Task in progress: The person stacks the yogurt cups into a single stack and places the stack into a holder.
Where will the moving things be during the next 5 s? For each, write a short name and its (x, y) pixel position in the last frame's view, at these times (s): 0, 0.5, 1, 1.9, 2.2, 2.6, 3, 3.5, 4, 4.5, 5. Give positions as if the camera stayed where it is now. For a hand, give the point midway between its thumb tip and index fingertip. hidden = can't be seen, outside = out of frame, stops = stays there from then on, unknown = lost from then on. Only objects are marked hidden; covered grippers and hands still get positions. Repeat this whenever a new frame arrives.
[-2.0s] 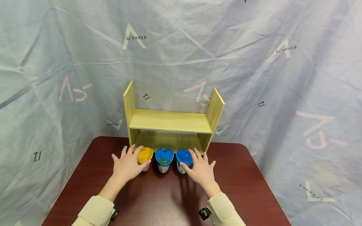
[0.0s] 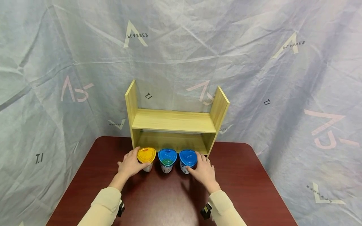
yogurt cup with blue lid: (188, 161) (188, 161) (189, 161) (189, 161) (189, 161) (191, 161) (193, 157) (190, 151) (176, 148) (164, 149) (160, 147)
right hand: (197, 158) (198, 158) (197, 157) (198, 158) (198, 158) (200, 157) (202, 154) (199, 147) (186, 144) (175, 145) (170, 141)

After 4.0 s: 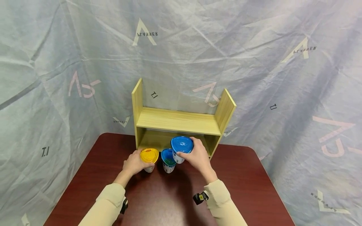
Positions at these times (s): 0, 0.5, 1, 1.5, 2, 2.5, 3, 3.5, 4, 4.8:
yogurt cup with blue lid: (182, 149) (170, 149) (165, 147) (162, 146) (159, 146) (156, 146) (154, 146) (152, 146) stops
right hand: (190, 145) (179, 145) (174, 142) (171, 141) (167, 141) (165, 140) (162, 140) (161, 140) unknown

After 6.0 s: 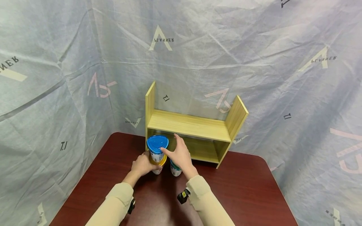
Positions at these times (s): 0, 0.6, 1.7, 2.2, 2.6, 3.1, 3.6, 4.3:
yogurt cup with blue-green lid: (176, 169) (176, 169) (178, 163) (179, 162) (179, 162) (180, 161) (180, 158) (184, 154)
right hand: (175, 140) (186, 149) (187, 159) (187, 160) (187, 159) (188, 157) (188, 154) (191, 149)

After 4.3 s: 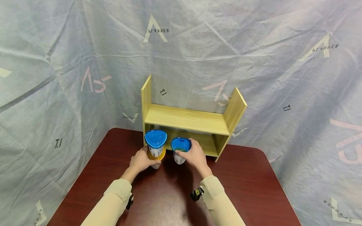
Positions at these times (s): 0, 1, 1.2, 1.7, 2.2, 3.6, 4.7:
yogurt cup with blue-green lid: (181, 149) (181, 144) (182, 143) (182, 138) (182, 135) (177, 125) (166, 121)
right hand: (190, 144) (191, 138) (191, 137) (192, 133) (192, 129) (187, 119) (175, 115)

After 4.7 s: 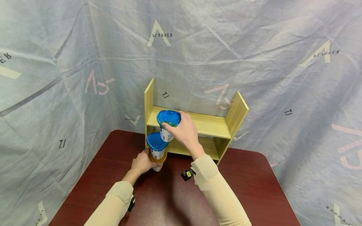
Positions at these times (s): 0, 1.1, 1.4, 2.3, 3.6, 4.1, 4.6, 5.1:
yogurt cup with blue-green lid: (168, 124) (160, 126) stops
right hand: (178, 118) (168, 120) (167, 120) (167, 120) (169, 121) (191, 124) (216, 139) (231, 141)

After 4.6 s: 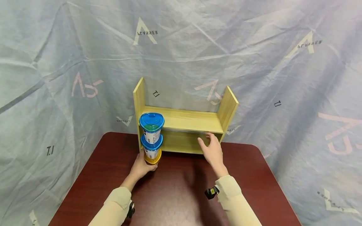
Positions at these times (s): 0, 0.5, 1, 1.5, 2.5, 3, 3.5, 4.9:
right hand: (208, 135) (223, 136) (232, 133) (231, 129) stops

